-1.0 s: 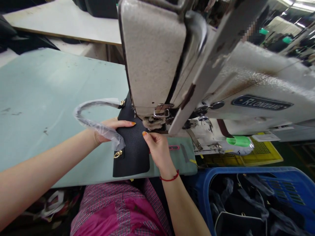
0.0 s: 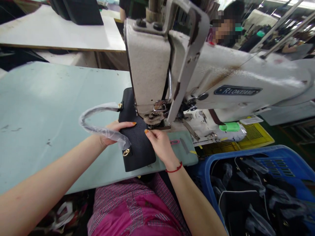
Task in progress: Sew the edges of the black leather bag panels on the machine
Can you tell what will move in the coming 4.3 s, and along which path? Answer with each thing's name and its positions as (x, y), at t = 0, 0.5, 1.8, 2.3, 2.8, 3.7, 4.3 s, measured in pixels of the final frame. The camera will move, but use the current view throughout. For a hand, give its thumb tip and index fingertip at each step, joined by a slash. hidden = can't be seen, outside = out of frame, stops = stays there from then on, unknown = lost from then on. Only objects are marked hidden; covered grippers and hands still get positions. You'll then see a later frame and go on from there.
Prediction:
left hand: (137, 125)/(137, 120) (139, 131)/(140, 126) (142, 132)/(140, 126) (139, 126)/(139, 121) (140, 113)/(139, 108) unknown
right hand: (145, 130)/(152, 141) (152, 130)/(155, 136) (154, 126)/(159, 134) (154, 129)/(154, 138) (149, 132)/(153, 143) (153, 146)/(146, 149) (149, 141)/(147, 156)

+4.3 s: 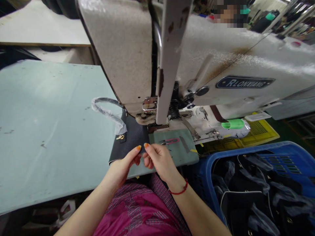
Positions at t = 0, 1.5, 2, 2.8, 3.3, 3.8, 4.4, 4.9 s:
black leather bag panel with wrapped handle: (132, 132) (127, 129) (122, 124) (119, 119) (115, 129) (117, 140) (115, 139) (104, 150)
left hand: (139, 146)/(138, 160) (141, 136)/(142, 144) unknown
right hand: (145, 142)/(143, 157) (144, 135)/(147, 147) (145, 129)/(141, 137) (143, 155)/(139, 160) (145, 157)/(142, 164) (154, 144)/(149, 145) (139, 131)/(145, 145) (144, 129)/(152, 140)

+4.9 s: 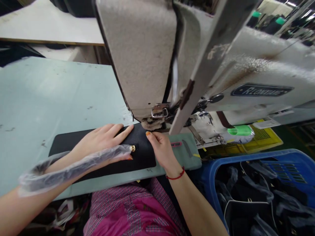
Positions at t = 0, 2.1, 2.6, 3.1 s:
black leather bag panel with wrapped handle: (106, 152) (98, 138) (95, 137) hidden
right hand: (148, 132)/(155, 144) (147, 130)/(142, 142) (146, 128)/(140, 138) (147, 142)/(141, 151)

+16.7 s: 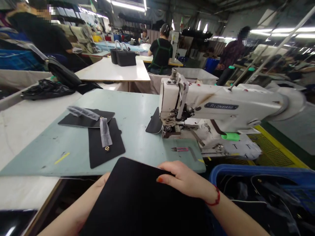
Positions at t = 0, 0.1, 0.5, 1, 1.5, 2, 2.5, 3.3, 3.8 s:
black leather panel with white piping: (143, 200) (142, 198) (145, 203) (151, 206) (148, 209) (149, 210) (146, 208) (143, 204) (143, 204)
right hand: (160, 175)/(155, 175) (156, 176)/(154, 183) (160, 181)/(149, 179) (174, 189)/(163, 185) (156, 181)/(146, 181) (156, 180)/(152, 188) (159, 181)/(152, 188) (146, 180)/(137, 179) (145, 179)/(140, 179)

